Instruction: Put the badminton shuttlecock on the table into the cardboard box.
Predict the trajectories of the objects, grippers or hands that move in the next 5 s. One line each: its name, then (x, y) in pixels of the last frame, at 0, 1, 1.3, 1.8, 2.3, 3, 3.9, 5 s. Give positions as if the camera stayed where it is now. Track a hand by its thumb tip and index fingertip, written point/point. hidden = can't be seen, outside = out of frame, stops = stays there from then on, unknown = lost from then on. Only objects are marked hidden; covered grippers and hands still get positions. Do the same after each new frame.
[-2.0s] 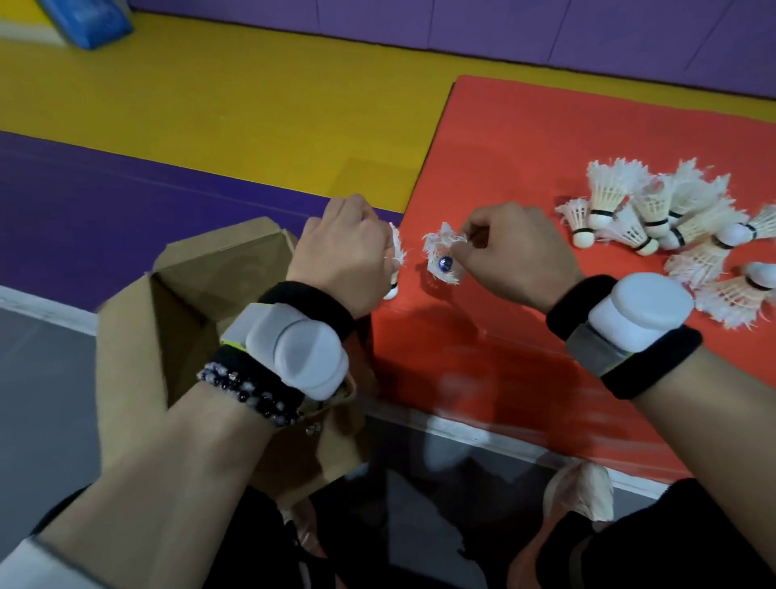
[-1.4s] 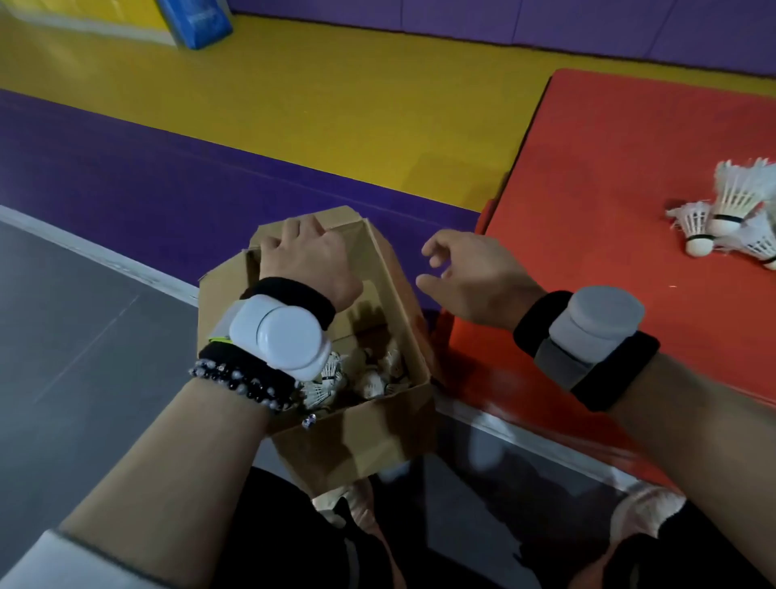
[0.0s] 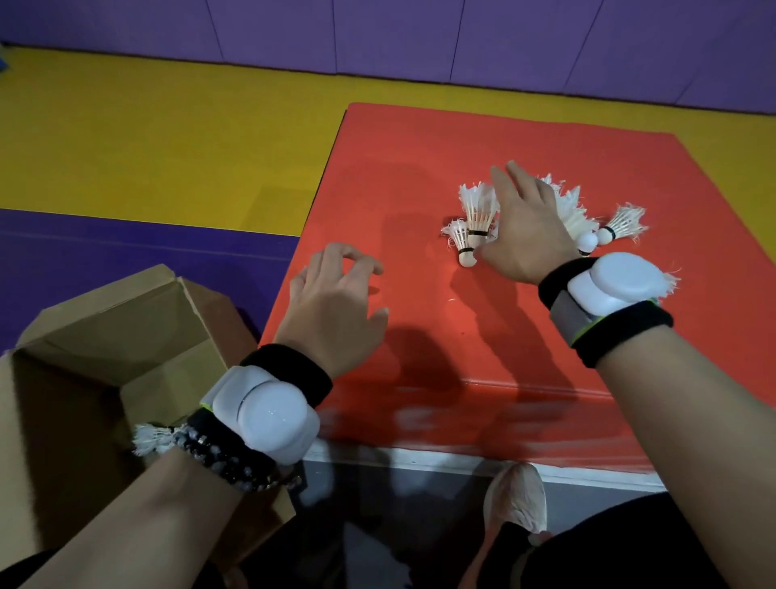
white feather shuttlecock: (478, 213) (384, 298) (376, 299) (364, 298) (300, 294) (101, 417) hidden hidden
white feather shuttlecock: (462, 242) (462, 242) (462, 242) (429, 259) (360, 255) (139, 417) hidden hidden
left hand: (384, 311)/(378, 271) (381, 301)/(369, 289) (367, 301)/(360, 290) (361, 297)/(346, 283) (298, 281)/(286, 266) (89, 360)/(64, 345) (352, 314)/(350, 299) (397, 330)/(403, 316)
right hand: (478, 251)/(499, 168) (396, 293)/(379, 272) (435, 279)/(423, 213) (441, 280)/(428, 250) (368, 268)/(376, 260) (146, 355)/(139, 312) (412, 289)/(419, 244) (530, 254)/(519, 208)

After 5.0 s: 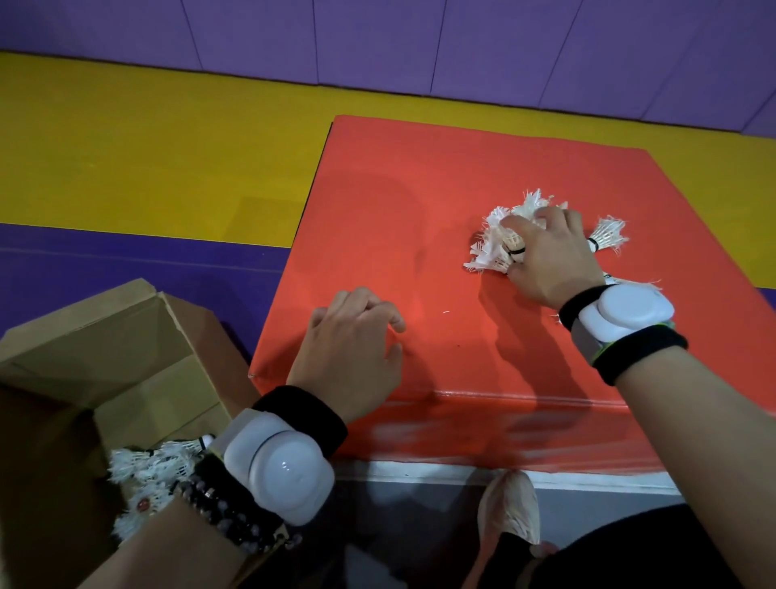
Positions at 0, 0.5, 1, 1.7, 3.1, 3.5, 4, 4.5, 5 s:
white feather shuttlecock: (508, 234) (509, 232) (497, 239) (420, 245) (373, 316) (304, 315) (186, 334) hidden hidden
white feather shuttlecock: hidden hidden hidden (424, 293) (422, 271) (341, 299) (237, 315) (143, 494) hidden
white feather shuttlecock: hidden hidden hidden (474, 311) (422, 295) stops
left hand: (395, 346)/(401, 331) (382, 349)/(394, 331) (383, 349)/(394, 330) (393, 325)/(390, 259) (369, 334)/(359, 328) (299, 319)/(292, 302) (178, 344)/(172, 326) (97, 413)/(77, 396) (210, 372)/(199, 357)
right hand: (521, 265)/(509, 221) (514, 262)/(513, 209) (511, 249)/(520, 240) (441, 266)/(452, 262) (402, 315)/(387, 288) (366, 289)/(360, 294) (269, 309)/(273, 315) (174, 407)/(151, 394) (288, 364)/(271, 333)

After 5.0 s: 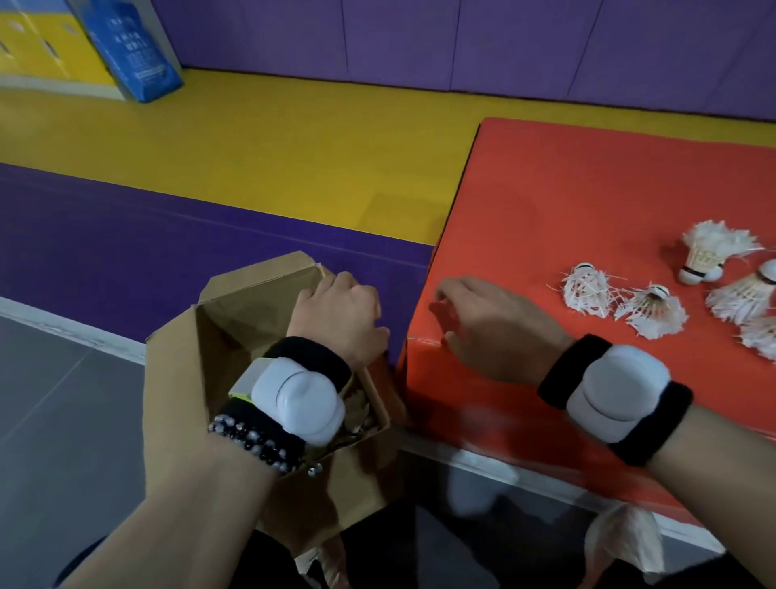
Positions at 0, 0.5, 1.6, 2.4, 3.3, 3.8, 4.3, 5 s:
white feather shuttlecock: (587, 289) (587, 289) (566, 318) (557, 316) (467, 286) (350, 295) hidden hidden
white feather shuttlecock: (654, 311) hidden (596, 326) (590, 318) (530, 282) (398, 310) (332, 420) hidden
left hand: (389, 326)/(379, 313) (511, 330)/(508, 306) (538, 346)/(550, 321) (537, 348)/(546, 294) (465, 281)/(455, 273) (342, 294)/(333, 289) (296, 319)/(285, 311) (438, 317)/(431, 301)
right hand: (455, 330)/(442, 302) (596, 319)/(597, 285) (591, 320)/(576, 296) (606, 305)/(604, 300) (548, 259)/(550, 264) (418, 284)/(424, 300) (353, 309)/(347, 300) (506, 310)/(511, 276)

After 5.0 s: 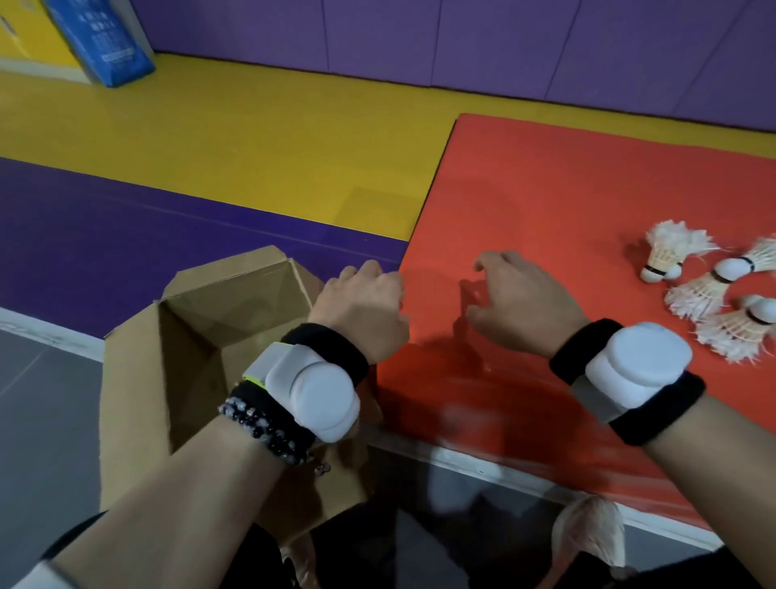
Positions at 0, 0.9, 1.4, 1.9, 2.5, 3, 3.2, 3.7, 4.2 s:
white feather shuttlecock: (706, 289) (706, 289) (694, 295) (630, 263) (635, 256) (635, 256) (635, 256) (573, 268) (525, 271)
white feather shuttlecock: (738, 329) (704, 335) (685, 338) (568, 315) (569, 313) (546, 305) (533, 305) (512, 293) (482, 287)
left hand: (403, 314)/(397, 298) (512, 332)/(509, 309) (517, 331)/(515, 311) (515, 336)/(517, 315) (522, 334)/(523, 298) (538, 322)/(548, 273) (529, 307)/(522, 286) (498, 297)/(496, 289) (472, 291)/(471, 279)
right hand: (471, 307)/(478, 273) (669, 314)/(698, 266) (689, 303)/(703, 276) (579, 324)/(555, 298) (588, 312)/(609, 282) (562, 306)/(555, 269) (547, 306)/(541, 268) (561, 299)/(546, 269) (532, 281)/(534, 278)

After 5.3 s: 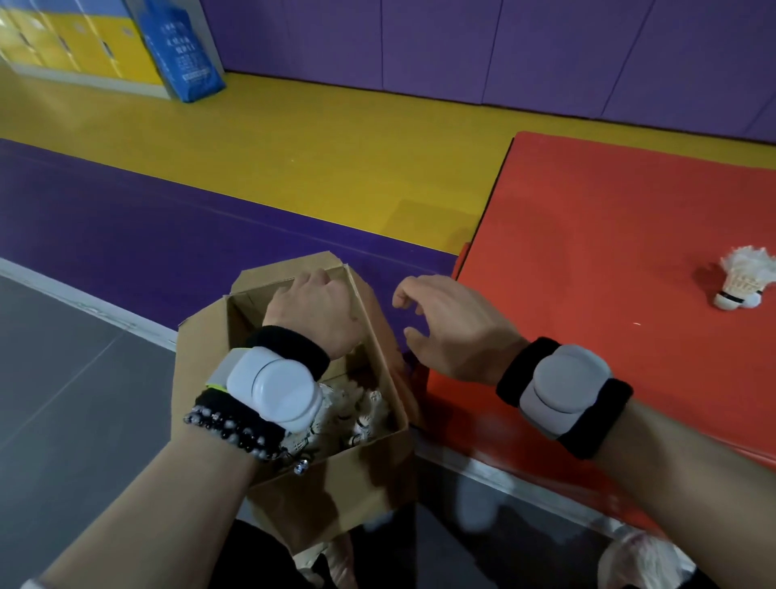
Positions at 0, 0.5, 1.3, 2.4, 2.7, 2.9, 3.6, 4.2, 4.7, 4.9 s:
white feather shuttlecock: (741, 279) (741, 279) (741, 279) (716, 285) (658, 302) (621, 319) (604, 337) (575, 319) (460, 283) (404, 286)
white feather shuttlecock: (759, 283) (759, 283) (759, 283) (740, 269) (668, 274) (626, 286) (612, 299) (618, 308) (514, 270) (455, 285)
left hand: (359, 313)/(344, 299) (449, 310)/(438, 292) (598, 329)/(596, 297) (592, 332)/(591, 315) (592, 308)/(591, 287) (598, 310)/(603, 277) (601, 316)/(592, 306) (575, 302)/(562, 303) (456, 265)/(445, 265) (397, 268)/(386, 270)
right hand: (409, 325)/(401, 307) (520, 328)/(514, 293) (701, 330)/(753, 278) (709, 305)/(725, 274) (654, 313)/(660, 285) (625, 322)/(623, 297) (637, 285)/(643, 280) (626, 308)/(643, 309) (523, 277)/(538, 281) (468, 290)/(485, 293)

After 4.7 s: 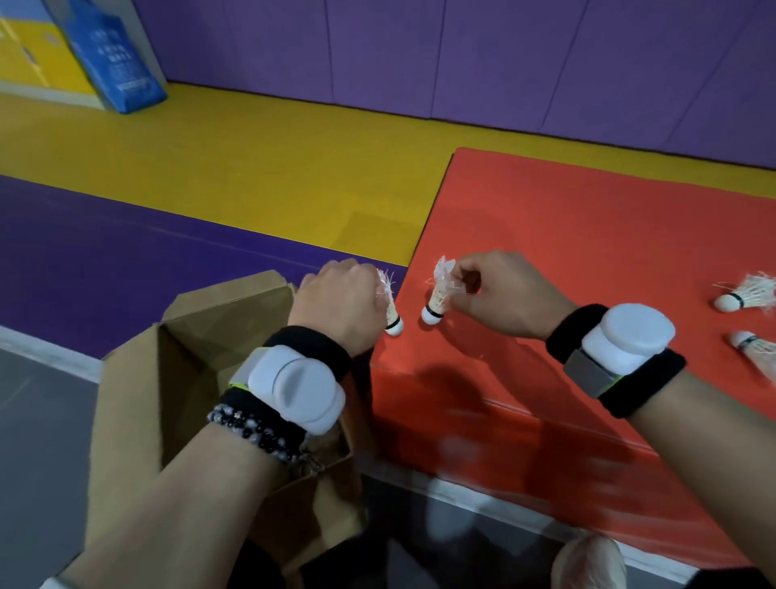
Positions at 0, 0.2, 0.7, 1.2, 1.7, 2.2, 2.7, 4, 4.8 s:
white feather shuttlecock: (388, 305) (330, 311) hidden hidden hidden hidden hidden hidden hidden
white feather shuttlecock: (439, 290) (379, 309) (282, 451) hidden hidden hidden hidden hidden hidden
white feather shuttlecock: (747, 293) (747, 293) (747, 293) (747, 293) (747, 293) (747, 293) (747, 293) (657, 287) (532, 291)
white feather shuttlecock: (755, 350) (755, 350) (755, 350) (755, 350) (755, 350) (755, 350) (758, 330) (662, 321) (560, 335)
left hand: (382, 288)/(372, 287) (321, 293)/(312, 295) (262, 343)/(258, 339) (374, 334)/(370, 316) (505, 342)/(510, 309) (539, 359)/(543, 320) (539, 367)/(540, 331) (521, 355)/(520, 324) (517, 342)/(541, 287)
right hand: (448, 297)/(463, 301) (395, 313)/(409, 316) (327, 337)/(320, 331) (435, 314)/(431, 290) (625, 359)/(642, 314) (761, 358)/outside (774, 328)/outside (687, 306)/(679, 310) (567, 304)/(554, 310)

